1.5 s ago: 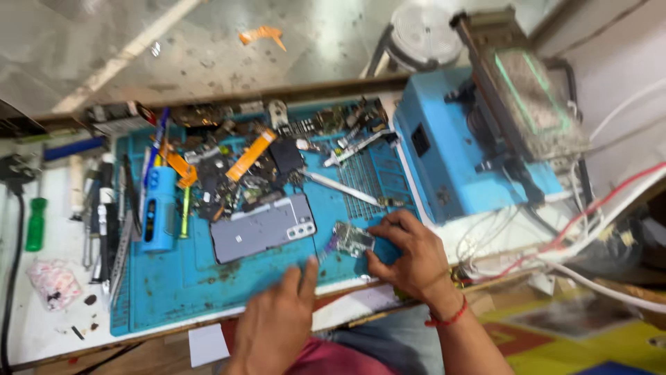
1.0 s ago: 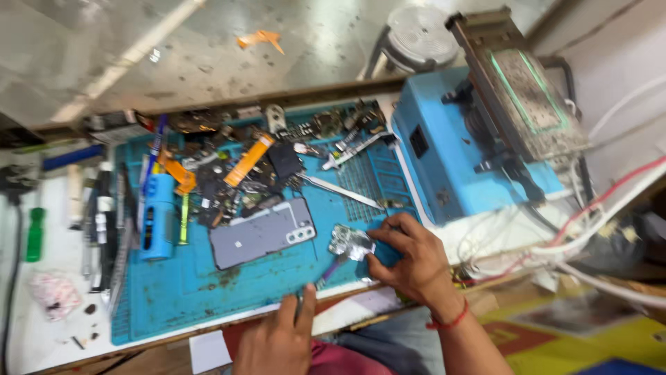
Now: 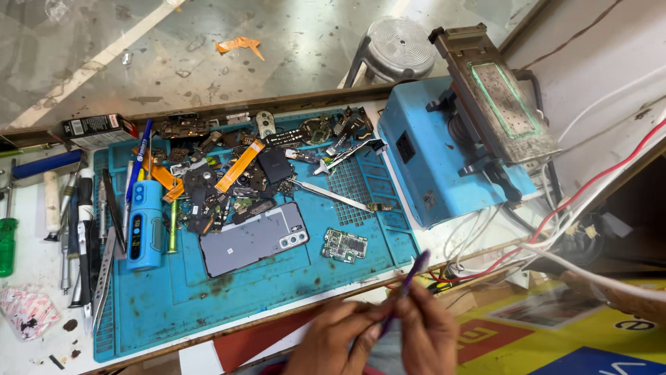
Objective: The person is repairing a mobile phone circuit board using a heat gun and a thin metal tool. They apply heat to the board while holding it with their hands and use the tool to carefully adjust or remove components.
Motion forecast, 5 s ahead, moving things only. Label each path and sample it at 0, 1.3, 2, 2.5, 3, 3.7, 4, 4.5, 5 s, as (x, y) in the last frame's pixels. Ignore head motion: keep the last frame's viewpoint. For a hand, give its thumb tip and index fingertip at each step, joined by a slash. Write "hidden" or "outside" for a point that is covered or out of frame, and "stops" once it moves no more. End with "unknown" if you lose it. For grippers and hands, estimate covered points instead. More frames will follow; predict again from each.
small green phone circuit board: (344, 246) (355, 258) (353, 257) (350, 256) stops
purple and teal toothbrush: (401, 292) (372, 268) (382, 268) (377, 253) (364, 271) (348, 274) (371, 254) (378, 247) (365, 242)
left hand: (376, 329)/(374, 320) (345, 285)/(334, 258) (345, 282)/(331, 258) (344, 282)/(332, 261) (346, 280)/(340, 264) (347, 285)/(342, 279) stops
right hand: (401, 298)/(398, 275) (399, 305)/(377, 263) (402, 299)/(386, 262) (407, 296)/(387, 250) (394, 308)/(367, 266) (390, 312)/(355, 269) (398, 284)/(374, 251) (405, 283)/(388, 245) (396, 283)/(373, 243)

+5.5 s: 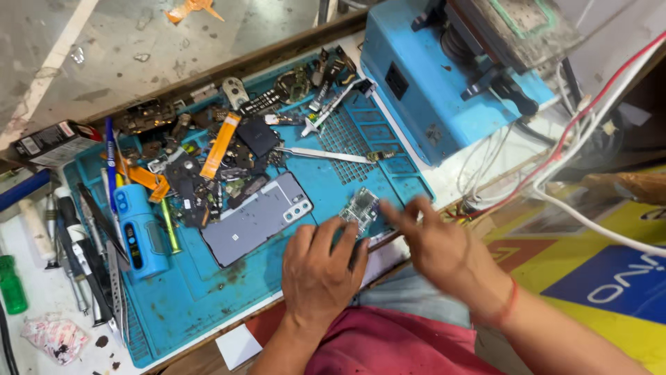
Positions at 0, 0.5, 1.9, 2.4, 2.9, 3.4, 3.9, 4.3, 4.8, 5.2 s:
purple and teal toothbrush: (380, 206) (380, 201) (374, 201) (373, 201) (373, 205) (384, 189) (362, 194) (382, 195) (366, 202) (354, 215)
left hand: (365, 244)/(354, 226) (363, 241)/(344, 220) (354, 236)/(343, 217) (355, 230)/(348, 220) (359, 229)/(340, 210) (357, 221)/(343, 199) (340, 225)/(339, 179) (334, 225)/(326, 184) (332, 230)/(337, 217) (349, 240)/(342, 222)
right hand: (418, 236)/(384, 202) (413, 232)/(388, 198) (415, 240)/(380, 197) (412, 231)/(371, 196) (408, 232)/(372, 199) (427, 207)/(384, 184) (404, 205)/(370, 190) (419, 206)/(380, 192) (412, 223)/(374, 202) (399, 238)/(359, 216)

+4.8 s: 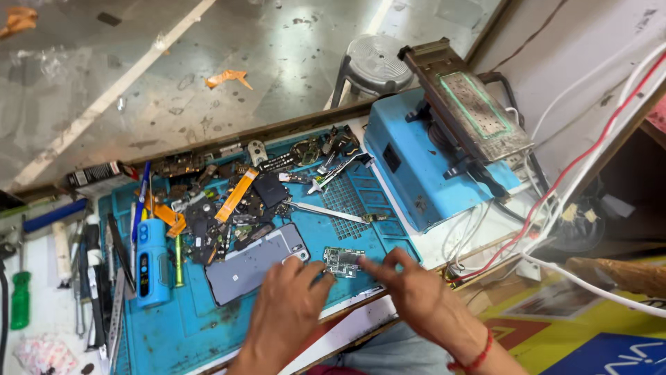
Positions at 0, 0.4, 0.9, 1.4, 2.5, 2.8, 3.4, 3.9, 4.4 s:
purple and teal toothbrush: (357, 261) (344, 272) (349, 277) (354, 271) (350, 272) (347, 280) (367, 258) (361, 265) (359, 259)
left hand: (323, 284)/(328, 272) (336, 296)/(332, 278) (340, 283)/(336, 243) (330, 290)/(324, 268) (337, 285)/(325, 257) (336, 286)/(323, 261) stops
right hand: (398, 286)/(364, 261) (384, 299)/(349, 273) (381, 309)/(352, 280) (387, 304)/(359, 274) (385, 305)/(355, 275) (385, 308)/(347, 275) (396, 291)/(372, 259) (389, 293)/(364, 263) (388, 288)/(362, 258)

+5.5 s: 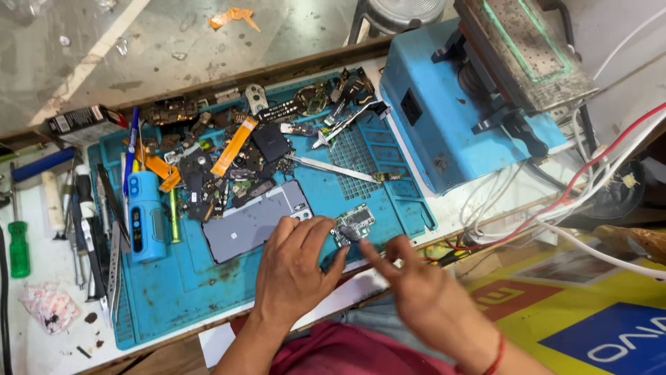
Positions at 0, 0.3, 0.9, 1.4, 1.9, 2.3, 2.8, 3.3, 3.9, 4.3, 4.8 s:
small green phone circuit board: (353, 225) (354, 228) (353, 235) (358, 230) (354, 226) (348, 217) (348, 211) (346, 211) (347, 212) (347, 210) (351, 218)
purple and teal toothbrush: (359, 241) (377, 233) (373, 223) (369, 239) (369, 236) (372, 215) (361, 215) (357, 219) (354, 207) (352, 223) (357, 220)
left hand: (345, 252)/(331, 220) (344, 255)/(333, 227) (393, 303)/(370, 267) (366, 262)/(338, 231) (355, 253)/(334, 225) (345, 239)/(331, 216) (343, 238)/(330, 230) (345, 239)/(330, 223) (342, 240)/(326, 214) (340, 236)/(324, 211) (345, 244)/(330, 220)
right hand: (408, 282)/(361, 240) (407, 264)/(373, 226) (398, 254)/(378, 223) (403, 273)/(373, 241) (402, 267)/(373, 235) (401, 250)/(380, 215) (400, 249)/(363, 212) (397, 252)/(360, 219) (393, 250)/(363, 208) (391, 257)/(356, 222) (397, 262)/(361, 218)

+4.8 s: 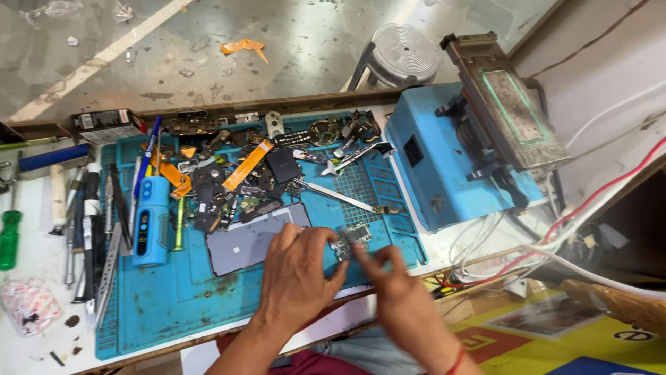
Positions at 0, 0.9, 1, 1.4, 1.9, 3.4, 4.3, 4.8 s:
small green phone circuit board: (351, 241) (350, 238) (353, 235) (341, 240) (333, 235) (333, 235) (350, 223) (345, 248)
purple and teal toothbrush: (355, 244) (363, 235) (351, 252) (368, 231) (379, 201) (417, 232) stops
black heat gun with hose: outside outside outside outside outside (242, 267) (258, 236) (256, 275)
left hand: (345, 265)/(333, 240) (347, 264)/(333, 237) (345, 262)/(332, 237) (336, 267)/(322, 243) outside (269, 248)/(260, 252) (288, 218)/(277, 220) (293, 252)/(278, 252)
right hand: (390, 287)/(359, 242) (398, 272)/(369, 234) (389, 286)/(355, 250) (401, 265)/(375, 229) (393, 227)/(385, 208) (363, 238)/(377, 200) (367, 235)/(367, 195) (361, 259)/(360, 220)

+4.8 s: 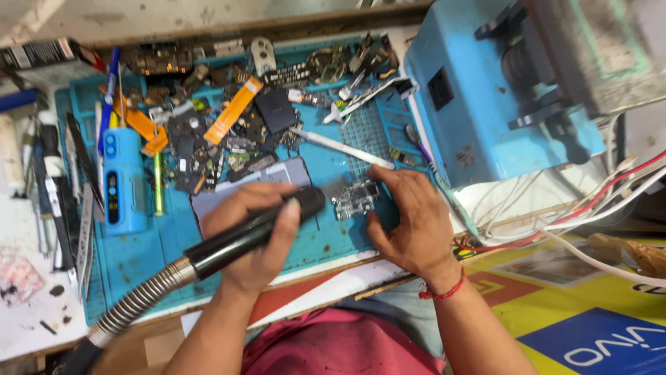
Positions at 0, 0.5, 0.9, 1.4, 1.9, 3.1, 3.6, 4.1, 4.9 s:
black heat gun with hose: (255, 231) (272, 232) (273, 223) (280, 227) (271, 224) (281, 238) (273, 235) (267, 238) (248, 248)
left hand: (295, 207)/(279, 206) (305, 221)/(293, 217) (298, 209)/(287, 206) (307, 217)/(293, 212) (302, 206)/(286, 201) (312, 232)/(298, 220) (303, 220)/(288, 216) (296, 225)/(283, 222) (274, 226)/(261, 225)

